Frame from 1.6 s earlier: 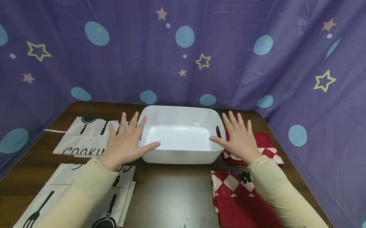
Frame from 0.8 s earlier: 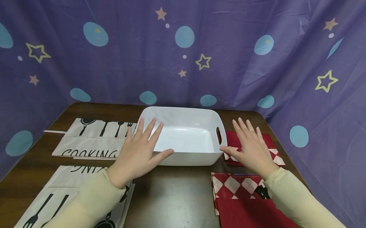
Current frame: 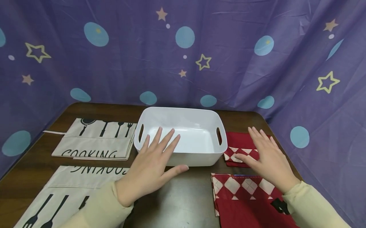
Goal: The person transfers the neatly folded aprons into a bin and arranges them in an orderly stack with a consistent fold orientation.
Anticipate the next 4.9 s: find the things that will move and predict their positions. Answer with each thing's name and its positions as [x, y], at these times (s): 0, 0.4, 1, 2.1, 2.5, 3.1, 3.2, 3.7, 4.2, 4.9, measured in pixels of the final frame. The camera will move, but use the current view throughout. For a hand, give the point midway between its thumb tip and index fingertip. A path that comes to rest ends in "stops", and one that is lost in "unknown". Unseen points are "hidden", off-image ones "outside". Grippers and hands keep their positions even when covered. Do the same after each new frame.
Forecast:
right hand: [238, 141] [248, 144] [256, 151] [260, 167] [264, 170] [271, 173] [271, 173] [276, 173] [279, 173] [275, 183]

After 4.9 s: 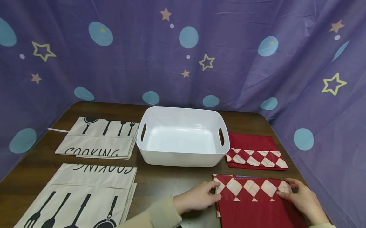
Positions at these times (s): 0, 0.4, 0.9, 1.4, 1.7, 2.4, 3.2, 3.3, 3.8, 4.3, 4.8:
red apron with diamond pattern: [257, 206] [256, 206] [256, 207] [257, 205] [257, 204] [257, 199] [253, 193] [252, 191] [245, 186] [238, 180] [233, 176]
left hand: [218, 191] [217, 191] [221, 196] [220, 193] [220, 191] [220, 186] [215, 180] [214, 179] [206, 173] [197, 166] [190, 161]
right hand: [277, 185] [277, 189] [275, 192] [276, 191] [277, 189] [277, 185] [275, 177] [274, 177] [268, 171] [262, 165] [258, 158]

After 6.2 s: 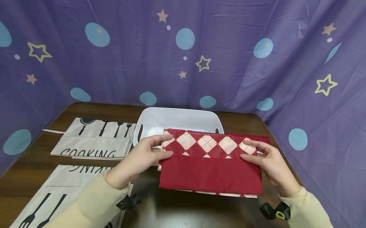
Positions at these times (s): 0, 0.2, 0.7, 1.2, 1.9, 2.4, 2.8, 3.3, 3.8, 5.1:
red apron with diamond pattern: [209, 162] [205, 160] [200, 154] [197, 149] [193, 142] [191, 137] [190, 133] [188, 128] [186, 126] [182, 128]
left hand: [169, 145] [166, 143] [160, 138] [156, 134] [153, 128] [151, 123] [151, 121] [150, 117] [148, 116] [145, 117]
right hand: [237, 147] [236, 146] [230, 140] [226, 135] [224, 129] [223, 125] [221, 123] [219, 121] [217, 119] [211, 120]

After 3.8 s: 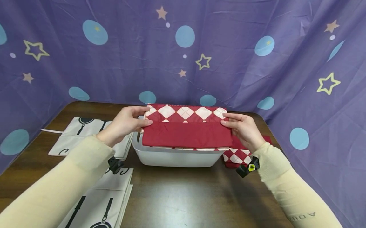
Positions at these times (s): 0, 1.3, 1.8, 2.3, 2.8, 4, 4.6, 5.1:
red apron with diamond pattern: [186, 126] [182, 128] [178, 144] stops
left hand: [148, 115] [144, 117] [138, 117] [136, 116] [136, 118] [119, 130] [105, 138] [97, 141]
right hand: [218, 118] [212, 120] [214, 121] [214, 118] [211, 117] [196, 127] [187, 133] [180, 140]

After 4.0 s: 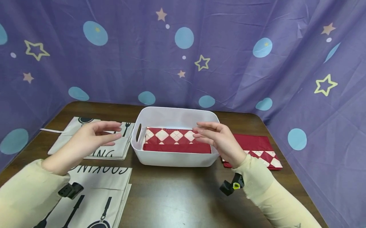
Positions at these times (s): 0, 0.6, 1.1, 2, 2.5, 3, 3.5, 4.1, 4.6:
left hand: [118, 130] [105, 137] [97, 140] [83, 148] [77, 154] [72, 160] [73, 163] [70, 166] [63, 169]
right hand: [194, 127] [185, 133] [179, 140] [167, 151] [158, 157] [150, 164] [145, 170] [143, 175] [142, 179]

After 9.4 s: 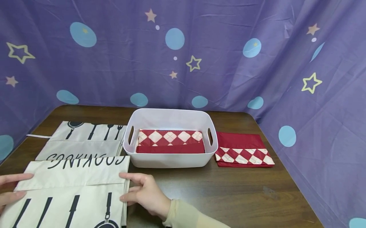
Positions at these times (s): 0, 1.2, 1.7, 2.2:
white apron with black utensil print: [70, 199] [81, 182] [90, 177] [98, 169]
right hand: [114, 186] [128, 172] [137, 162] [144, 155]

